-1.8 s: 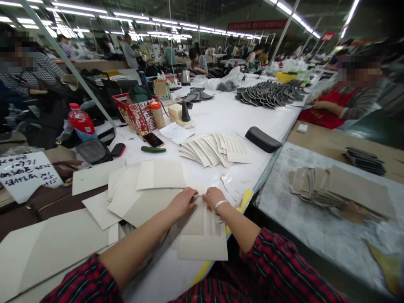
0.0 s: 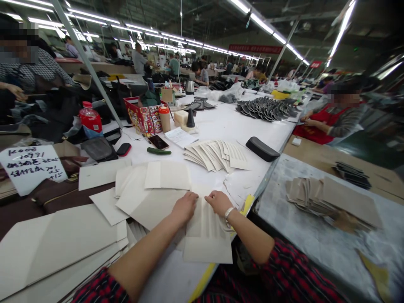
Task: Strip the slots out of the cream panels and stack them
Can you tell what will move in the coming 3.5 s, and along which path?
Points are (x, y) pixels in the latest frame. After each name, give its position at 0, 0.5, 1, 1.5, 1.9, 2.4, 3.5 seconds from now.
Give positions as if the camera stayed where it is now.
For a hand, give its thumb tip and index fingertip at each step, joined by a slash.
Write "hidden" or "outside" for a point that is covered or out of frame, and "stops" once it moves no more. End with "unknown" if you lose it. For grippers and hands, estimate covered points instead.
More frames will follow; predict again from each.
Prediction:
left hand: (194, 206)/(199, 199) (197, 203)/(198, 201) (193, 219)/(195, 209) (194, 230)/(195, 209) (192, 235)/(197, 207) (191, 208)/(193, 208) outside
right hand: (207, 198)/(209, 202) (202, 200)/(205, 202) (203, 200)/(205, 201) (198, 207)/(198, 207) (196, 260)/(196, 259) (199, 202)/(202, 208) (195, 200)/(199, 199)

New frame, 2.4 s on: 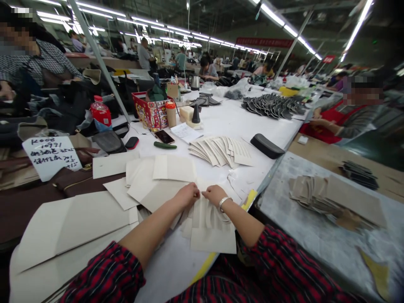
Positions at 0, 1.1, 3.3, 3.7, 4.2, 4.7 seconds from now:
cream slotted panel: (213, 221) (213, 219) (245, 153) stops
cream slotted panel: hidden hidden (217, 199) (206, 222) (210, 211) (206, 219)
left hand: (196, 198)/(198, 199) (192, 295)/(191, 297) (219, 234)/(222, 214) (205, 269)/(213, 237) (224, 220)/(222, 201) (219, 217)/(220, 202)

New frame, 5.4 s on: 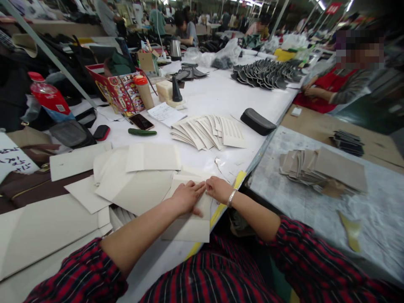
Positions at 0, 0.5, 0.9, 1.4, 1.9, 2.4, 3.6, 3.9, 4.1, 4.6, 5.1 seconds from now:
left hand: (203, 213)/(207, 187) (201, 205)/(204, 187) (201, 184)/(201, 182) (201, 186)/(203, 183) (195, 208)/(197, 192) (191, 218)/(197, 193) (194, 217)/(198, 192) (193, 217)/(198, 192) (192, 218)/(196, 194) (190, 187)/(193, 184) (196, 182)/(194, 182)
right hand: (208, 190)/(208, 189) (219, 203)/(217, 205) (206, 184)/(210, 191) (206, 183)/(208, 190) (201, 186)/(200, 182) (199, 225)/(196, 224) (200, 198)/(199, 195) (199, 202)/(198, 199) (197, 267)/(194, 268) (203, 185)/(203, 186) (199, 181)/(201, 180)

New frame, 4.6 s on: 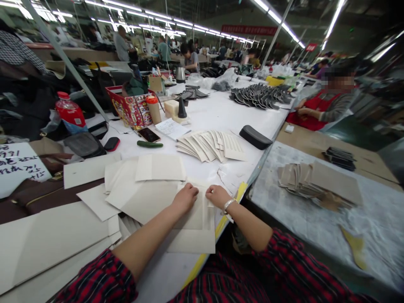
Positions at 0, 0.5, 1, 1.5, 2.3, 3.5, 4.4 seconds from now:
left hand: (195, 198)/(198, 195) (200, 193)/(198, 193) (193, 212)/(196, 199) (193, 222)/(196, 199) (192, 223)/(196, 201) (190, 198)/(194, 194) (191, 197)/(193, 192)
right hand: (208, 196)/(207, 197) (203, 193)/(205, 191) (204, 193)/(204, 189) (198, 201)/(198, 200) (199, 210)/(200, 204) (257, 216)/(259, 216) (196, 194)/(197, 198)

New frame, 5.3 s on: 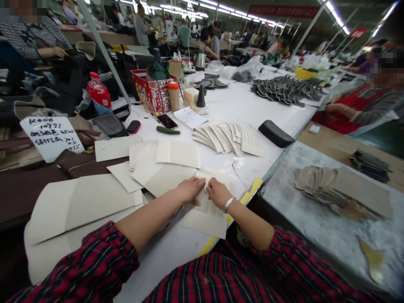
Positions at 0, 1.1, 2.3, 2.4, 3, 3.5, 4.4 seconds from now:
right hand: (206, 196)/(206, 196) (206, 181)/(206, 184) (204, 187)/(202, 186) (205, 189)/(203, 188) (211, 195)/(206, 198) (201, 179)/(204, 180) (201, 180)/(202, 181)

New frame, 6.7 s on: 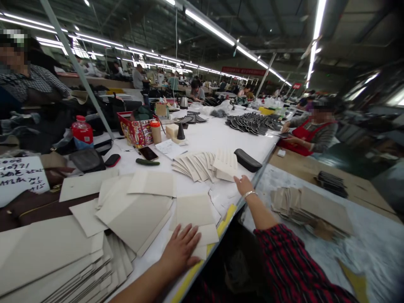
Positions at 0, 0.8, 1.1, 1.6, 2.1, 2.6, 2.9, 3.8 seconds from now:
cream slotted panel: (195, 220) (185, 246) stops
left hand: (196, 263)/(201, 237) (200, 248)/(200, 223) (198, 249)/(201, 222) (196, 235)/(199, 219) (197, 214)/(197, 213) (189, 233)/(193, 219) (190, 244)/(195, 223) (188, 252)/(194, 222)
right hand: (233, 177)/(234, 175) (203, 218)/(203, 214) (204, 220)/(204, 219) (209, 222)/(207, 225) (200, 215)/(201, 218) (201, 213)/(201, 213) (197, 218)/(197, 214) (202, 254)/(200, 255)

